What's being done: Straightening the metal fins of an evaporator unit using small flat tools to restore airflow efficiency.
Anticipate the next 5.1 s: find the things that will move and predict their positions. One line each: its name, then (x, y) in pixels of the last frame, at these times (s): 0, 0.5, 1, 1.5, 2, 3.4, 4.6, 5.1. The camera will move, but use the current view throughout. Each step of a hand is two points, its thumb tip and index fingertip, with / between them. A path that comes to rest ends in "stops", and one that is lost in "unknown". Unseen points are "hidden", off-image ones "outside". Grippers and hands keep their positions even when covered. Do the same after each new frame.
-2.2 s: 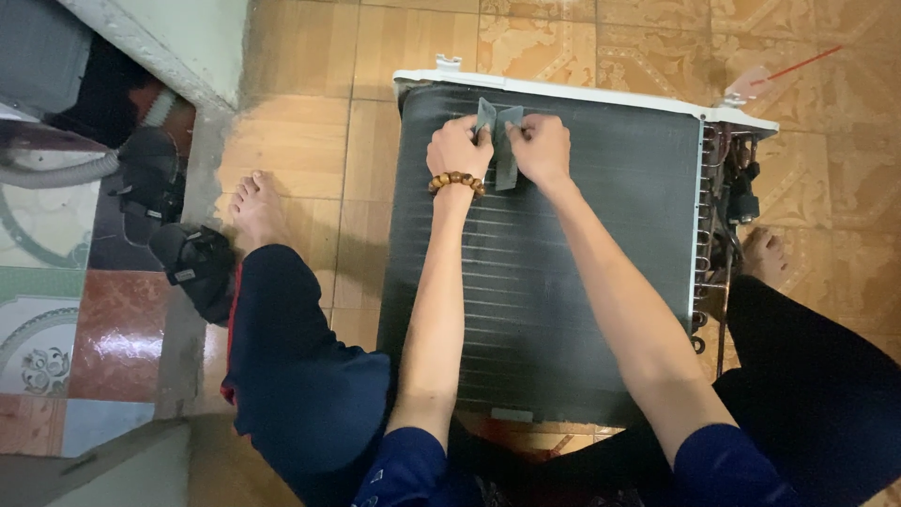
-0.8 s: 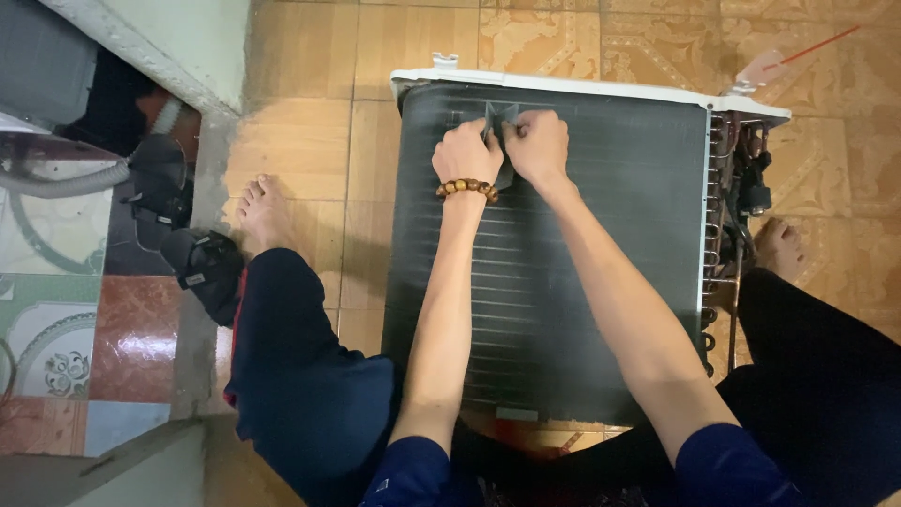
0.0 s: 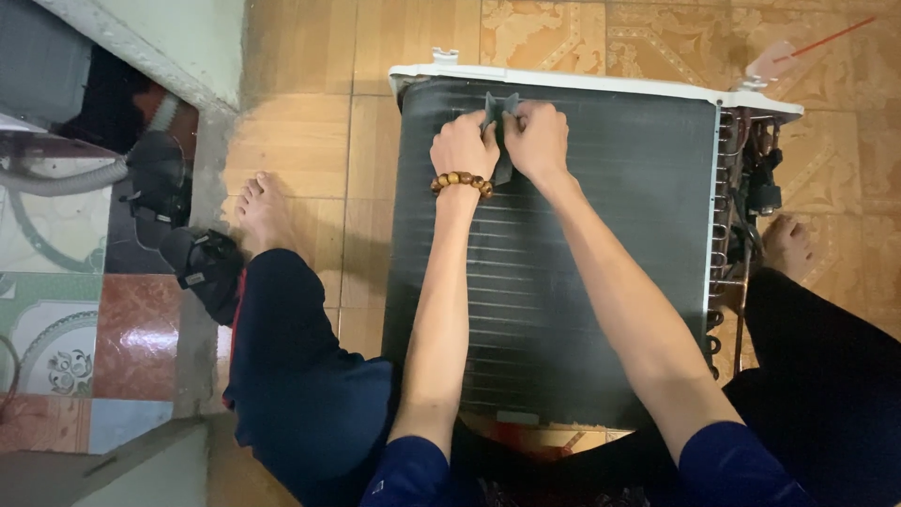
flat metal strip with white and blue label: (489, 118) (487, 118) (483, 109) (492, 143) (510, 156) (480, 127) (517, 162) (467, 149)
plain gray flat metal strip: (505, 138) (506, 137) (536, 109) (548, 152) (548, 166) (658, 162) (608, 170) (595, 168)
left hand: (490, 128)/(487, 127) (488, 126)/(485, 124) (481, 102)/(478, 99) (506, 116)/(488, 135) (516, 125)/(497, 127) (499, 113)/(505, 89) (554, 173)/(538, 147) (495, 148)/(475, 131)
right hand: (513, 112)/(519, 138) (512, 115)/(511, 136) (548, 82)/(542, 84) (555, 119)/(549, 145) (563, 128)/(560, 130) (680, 138)/(640, 143) (589, 164)/(615, 146) (570, 166)/(601, 142)

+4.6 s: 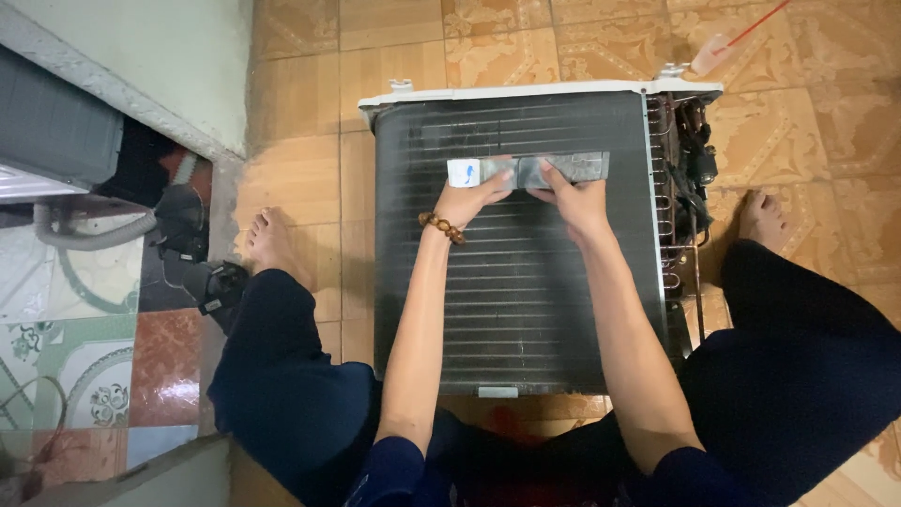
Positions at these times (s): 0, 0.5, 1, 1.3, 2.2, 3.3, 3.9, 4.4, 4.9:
flat metal strip with white and blue label: (481, 172) (442, 169) (416, 139) (431, 128) (445, 126) (449, 122) (451, 123) (438, 100) (437, 123)
plain gray flat metal strip: (563, 169) (553, 170) (507, 127) (508, 125) (497, 121) (492, 117) (491, 117) (494, 92) (496, 109)
left hand: (513, 175)/(500, 158) (463, 164)/(447, 154) (436, 134)/(413, 137) (450, 123)/(431, 126) (454, 131)/(443, 126) (457, 131)/(447, 126) (460, 131)/(451, 128) (454, 105)/(429, 101) (448, 128)/(443, 127)
right hand: (544, 165)/(567, 149) (529, 170)/(556, 148) (485, 129)/(521, 111) (484, 128)/(517, 108) (478, 130)/(487, 131) (477, 128)/(485, 135) (475, 127)/(482, 128) (472, 100)/(482, 85) (480, 116)/(489, 123)

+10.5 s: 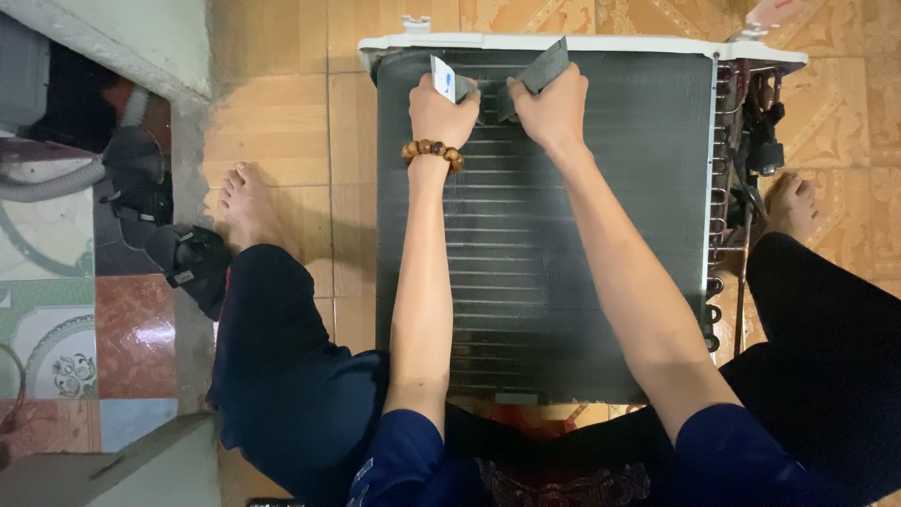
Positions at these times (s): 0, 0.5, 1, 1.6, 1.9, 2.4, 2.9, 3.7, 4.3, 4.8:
flat metal strip with white and blue label: (455, 86) (453, 86) (453, 89) (464, 122) (468, 153) (473, 181) (489, 192) (486, 204) (482, 209) (483, 210)
plain gray flat metal strip: (538, 72) (539, 72) (541, 83) (597, 126) (626, 163) (586, 185) (580, 209) (574, 208) (569, 227) (569, 225)
left hand: (472, 93)/(463, 89) (470, 93)/(451, 87) (470, 92)/(462, 89) (495, 117)/(471, 99) (502, 140)/(485, 129) (502, 176)/(489, 179) (527, 196)/(506, 213) (523, 214)/(503, 216) (515, 216)/(497, 214) (514, 218)/(498, 220)
right hand: (517, 81)/(530, 87) (515, 82)/(526, 82) (515, 86)/(525, 93) (565, 125)/(593, 114) (600, 146)/(610, 149) (548, 182)/(585, 167) (549, 189)/(557, 244) (546, 200)/(558, 239) (534, 210)/(555, 261) (541, 211)/(555, 260)

